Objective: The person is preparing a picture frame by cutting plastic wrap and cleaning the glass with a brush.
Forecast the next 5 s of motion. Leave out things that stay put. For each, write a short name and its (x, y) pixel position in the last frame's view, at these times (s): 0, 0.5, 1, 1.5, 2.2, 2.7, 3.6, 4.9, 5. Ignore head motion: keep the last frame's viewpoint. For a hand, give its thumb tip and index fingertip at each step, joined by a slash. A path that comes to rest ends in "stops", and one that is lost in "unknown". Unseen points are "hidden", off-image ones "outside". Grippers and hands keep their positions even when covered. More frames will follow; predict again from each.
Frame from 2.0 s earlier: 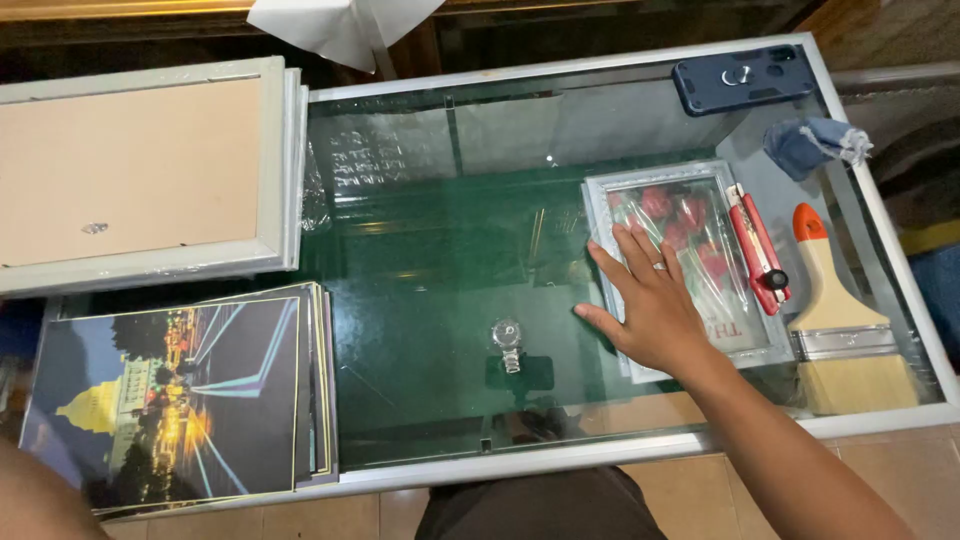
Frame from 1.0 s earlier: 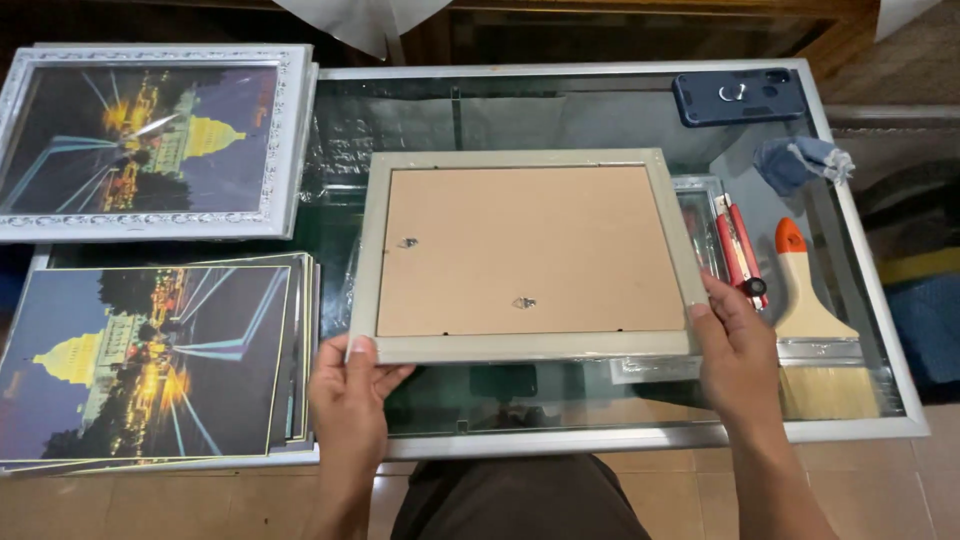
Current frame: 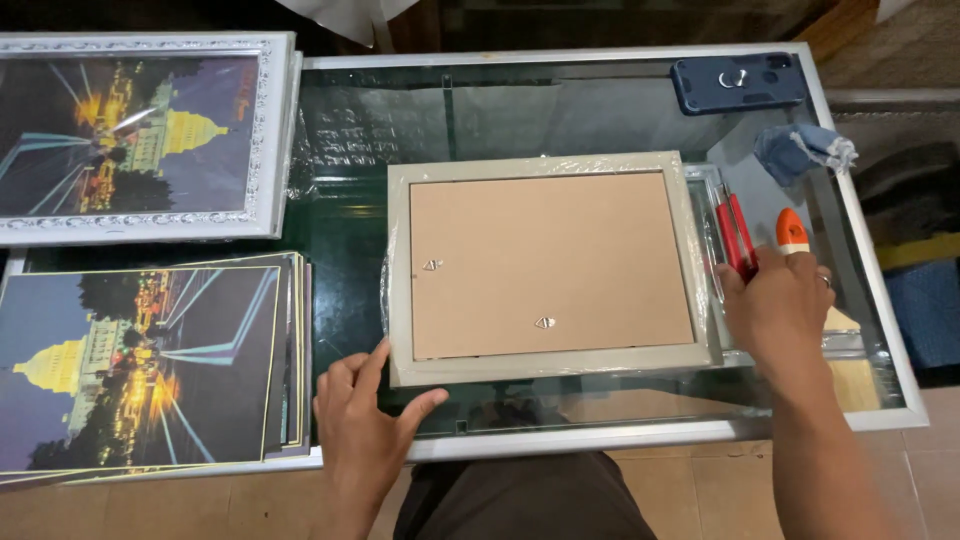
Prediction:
red utility knife: (737, 243) (565, 236) (449, 202) (445, 306) (454, 189) (557, 181) (705, 225) (444, 218) (446, 250)
right hand: (729, 272)/(755, 262) (584, 263)/(585, 216) (466, 211)/(459, 189) (467, 318)/(455, 292) (485, 200)/(457, 186) (589, 195)/(562, 177) (710, 236)/(710, 216) (458, 225)/(451, 204) (460, 254)/(452, 232)

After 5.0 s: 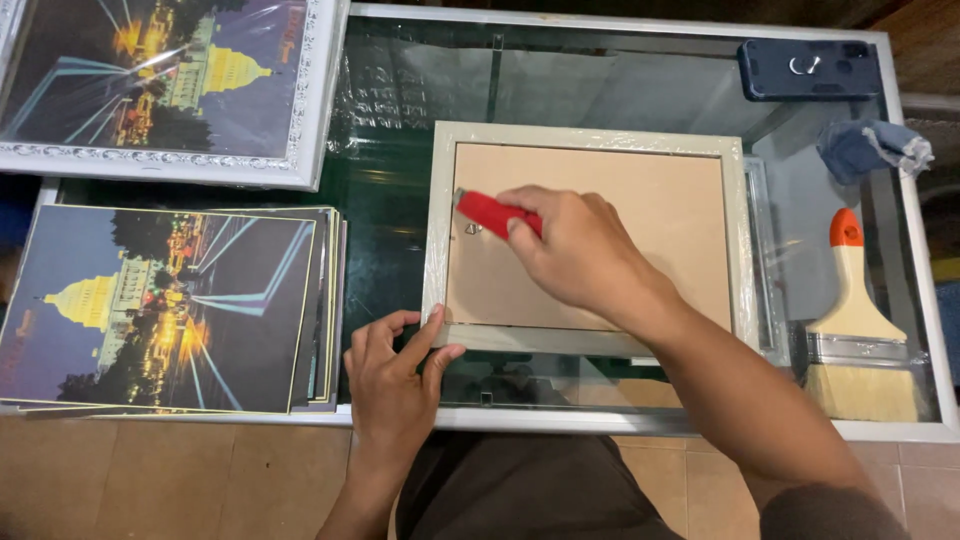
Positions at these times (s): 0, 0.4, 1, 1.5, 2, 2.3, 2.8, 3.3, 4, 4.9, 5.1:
red utility knife: (502, 216) (503, 318) (694, 305) (754, 237) (504, 160) (503, 242) (509, 187) (550, 148) (778, 159) (787, 333) (629, 228)
right hand: (513, 221)/(504, 197) (530, 329)/(499, 297) (728, 307)/(694, 297) (770, 261)/(743, 241) (523, 164)/(507, 148) (526, 244)/(510, 227) (539, 217)/(519, 190) (580, 160)/(558, 145) (808, 179)/(785, 154) (794, 351)/(783, 331) (647, 239)/(637, 210)

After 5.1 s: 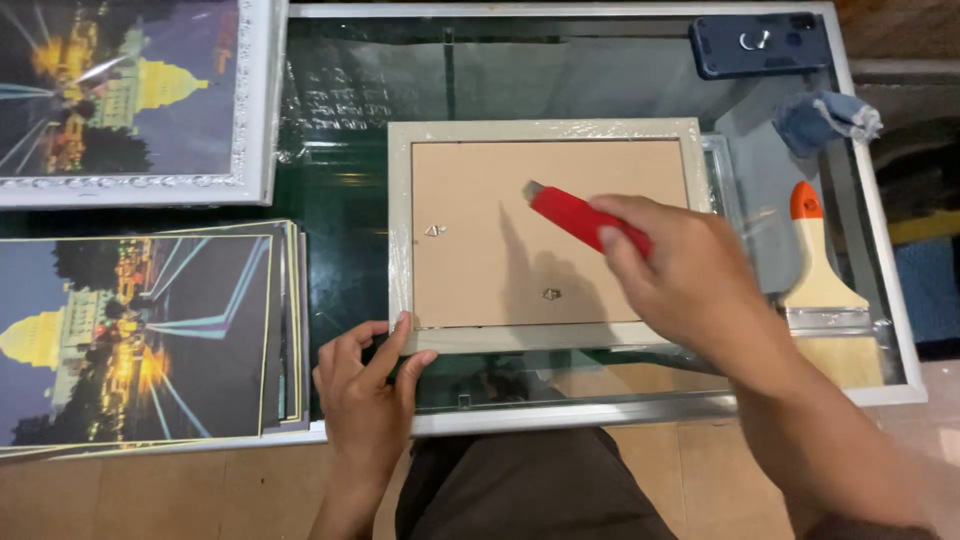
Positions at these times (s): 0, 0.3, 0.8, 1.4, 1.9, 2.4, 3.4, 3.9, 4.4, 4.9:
red utility knife: (590, 224) (429, 182) (416, 310) (534, 321) (765, 303) (743, 223) (771, 213) (789, 206) stops
left hand: (431, 356)/(409, 316) (432, 357)/(409, 319) (432, 357)/(410, 316) (430, 357)/(408, 316) (427, 357)/(405, 318) (425, 357)/(403, 317) (416, 199)/(406, 176) (447, 150)/(443, 142) (422, 135)/(415, 130) (407, 243)/(395, 239)
right hand: (609, 233)/(599, 204) (477, 169)/(469, 147) (478, 286)/(468, 262) (582, 306)/(556, 284) (812, 305)/(774, 295) (742, 265)/(736, 238) (706, 193)/(724, 165) (637, 146)/(640, 136) (702, 131)/(711, 124) (688, 226)/(701, 224)

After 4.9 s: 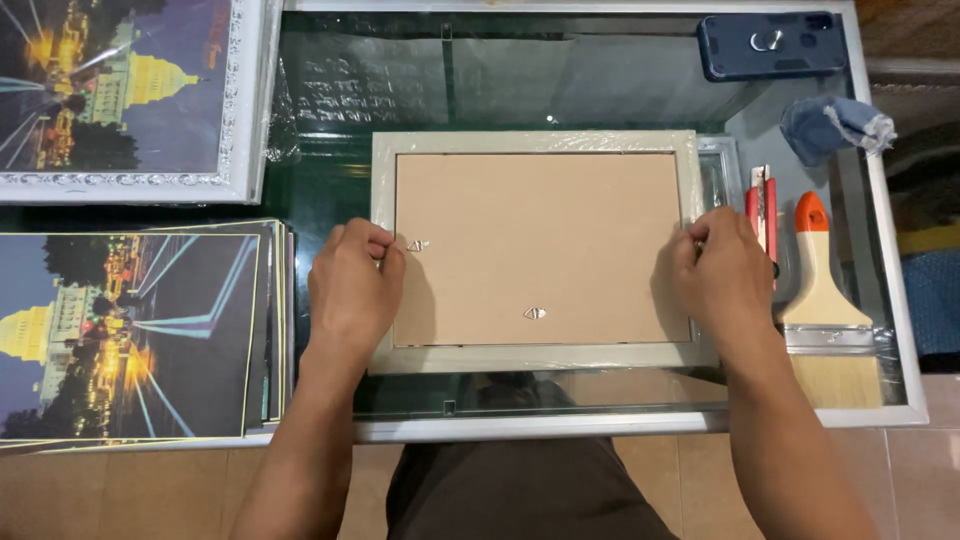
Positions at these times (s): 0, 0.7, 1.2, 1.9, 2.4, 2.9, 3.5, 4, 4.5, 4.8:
left hand: (395, 247)/(383, 241) (450, 348)/(448, 339) (421, 277)/(412, 273) (409, 203)/(405, 200) (439, 138)/(435, 136) (433, 143)/(436, 136) (391, 238)/(378, 241) (450, 334)/(446, 334) (465, 352)/(457, 345) (443, 247)/(446, 241)
right hand: (685, 236)/(700, 234) (631, 343)/(635, 332) (669, 272)/(675, 265) (677, 195)/(686, 190) (634, 138)/(635, 134) (650, 152)/(653, 147) (698, 218)/(707, 220) (634, 340)/(635, 330) (636, 352)/(632, 332) (637, 255)/(636, 247)

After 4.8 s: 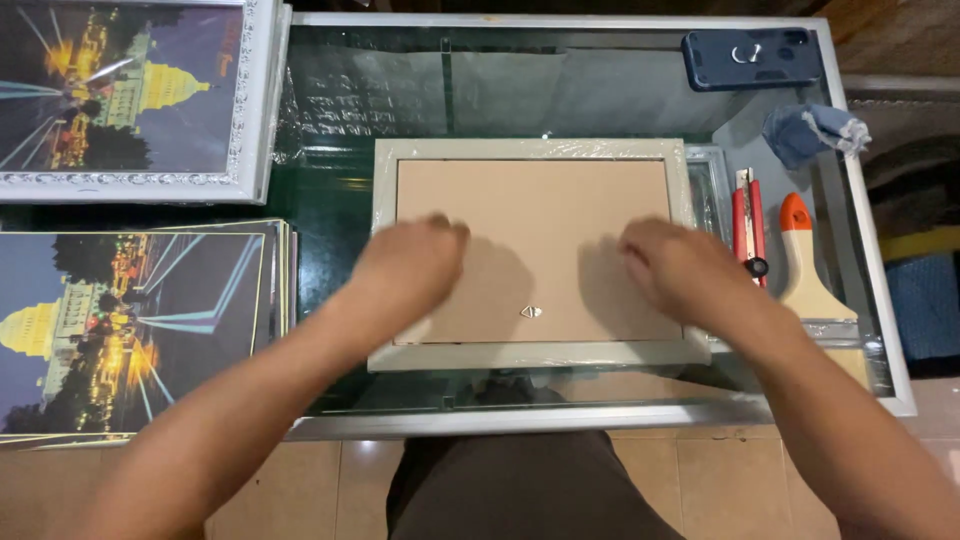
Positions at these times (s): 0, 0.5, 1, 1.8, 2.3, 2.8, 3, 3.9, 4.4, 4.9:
left hand: (443, 253)/(446, 248) (437, 152)/(436, 150) (386, 211)/(381, 218) (431, 315)/(427, 306) (453, 350)/(451, 343) (439, 162)/(434, 155) (443, 164)/(438, 157) (444, 158)/(438, 156) (382, 219)/(380, 221) (396, 245)/(380, 243)
right hand: (626, 258)/(625, 252) (624, 151)/(622, 148) (670, 208)/(679, 212) (632, 325)/(629, 312) (621, 347)/(622, 341) (628, 170)/(628, 156) (619, 161)/(621, 153) (621, 162)/(621, 159) (687, 219)/(698, 228) (680, 227)/(689, 234)

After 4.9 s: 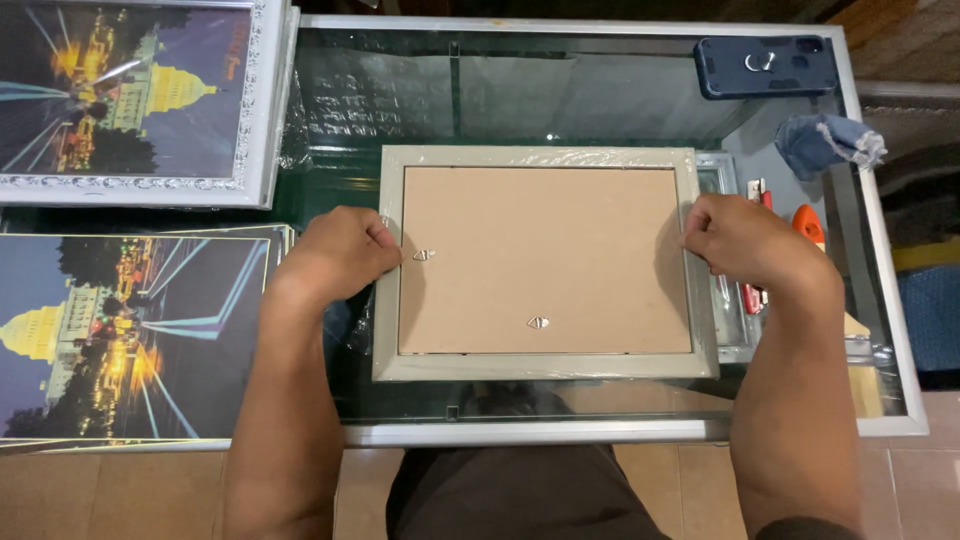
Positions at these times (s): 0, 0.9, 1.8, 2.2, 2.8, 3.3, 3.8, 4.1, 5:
brown backing board: (542, 261) (542, 261) (543, 262) (546, 266) (540, 264) (531, 262) (539, 242) (547, 189) (562, 142)
left hand: (397, 253)/(380, 252) (412, 264)/(403, 262) (419, 257)/(405, 262) (426, 258)/(417, 258) (412, 229)/(386, 215) (432, 227)/(427, 217) (408, 206)/(426, 193) (379, 175)/(402, 161) (337, 158)/(398, 142)
right hand: (687, 237)/(697, 245) (681, 215)/(681, 236) (664, 221)/(689, 242) (670, 218)/(682, 239) (677, 213)/(694, 247) (674, 214)/(686, 236) (695, 205)/(709, 216) (801, 123)/(725, 137) (716, 182)/(717, 141)

